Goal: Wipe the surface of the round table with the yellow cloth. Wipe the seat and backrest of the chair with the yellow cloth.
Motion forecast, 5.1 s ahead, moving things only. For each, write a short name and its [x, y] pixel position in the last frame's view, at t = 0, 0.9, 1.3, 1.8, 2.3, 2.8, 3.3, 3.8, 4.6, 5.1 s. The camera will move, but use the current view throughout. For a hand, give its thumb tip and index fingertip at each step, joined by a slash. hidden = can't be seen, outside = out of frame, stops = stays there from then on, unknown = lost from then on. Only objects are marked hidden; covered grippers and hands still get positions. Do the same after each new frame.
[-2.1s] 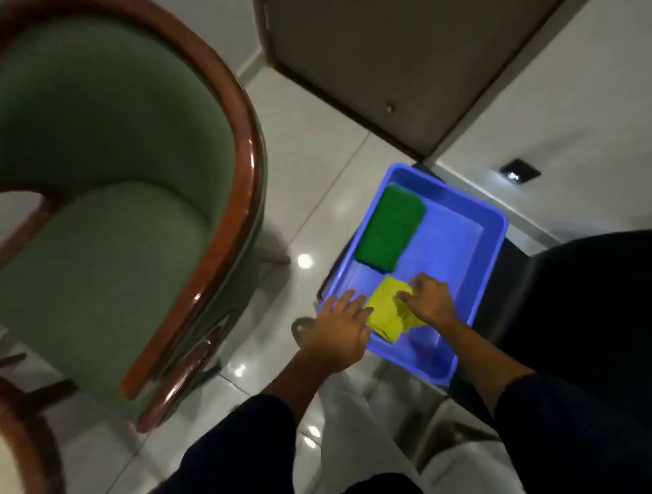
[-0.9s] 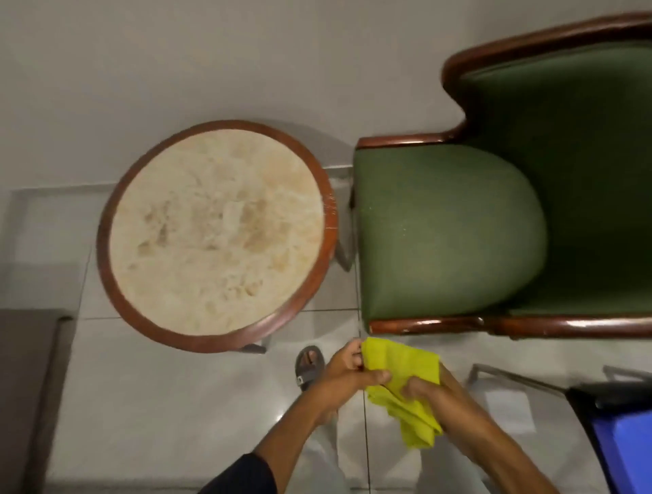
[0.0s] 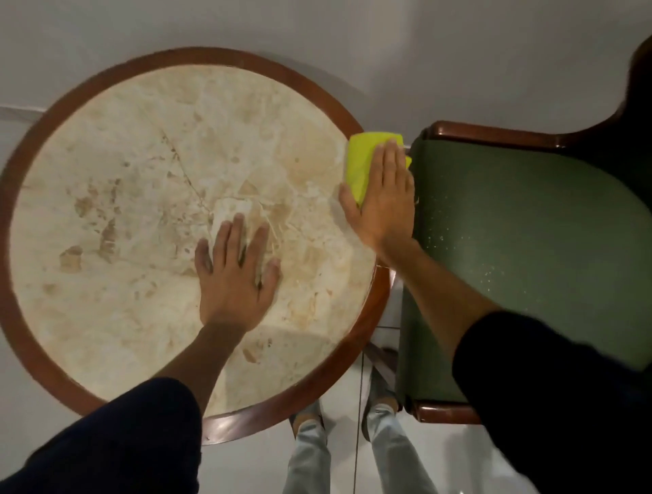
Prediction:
yellow cloth: [373, 165] [355, 134] [318, 198] [419, 220] [525, 244] [555, 277] [436, 222] [450, 162] [556, 231] [594, 338]
left hand: [270, 263]/[258, 226] [265, 259]/[252, 226] [263, 260]/[251, 226] [285, 260]/[268, 234] [447, 325]/[411, 305] [436, 317]/[407, 298] [436, 318]/[397, 301] [432, 320]/[397, 302] [477, 298]/[460, 268] [513, 272]/[507, 241]
right hand: [345, 185]/[383, 152] [328, 151]/[360, 121] [285, 230]/[313, 181] [408, 249]/[426, 206] [504, 270]/[510, 220] [536, 309]/[524, 271] [426, 259]/[410, 219] [457, 177]/[453, 144] [535, 262]/[542, 218] [559, 317]/[585, 318]

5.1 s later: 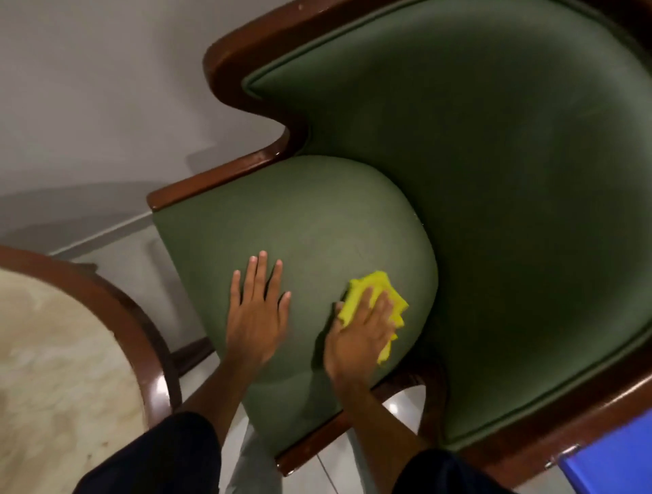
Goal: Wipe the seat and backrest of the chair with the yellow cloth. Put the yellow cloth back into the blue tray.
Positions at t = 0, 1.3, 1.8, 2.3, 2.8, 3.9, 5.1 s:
yellow cloth: [373, 309] [495, 288] [609, 192] [523, 194] outside outside outside
left hand: [285, 294]/[273, 264] [491, 300]/[456, 278] [639, 205]/[581, 172] [561, 170]/[513, 190] outside outside outside
right hand: [337, 310]/[365, 292] [525, 266]/[524, 249] outside outside outside outside outside

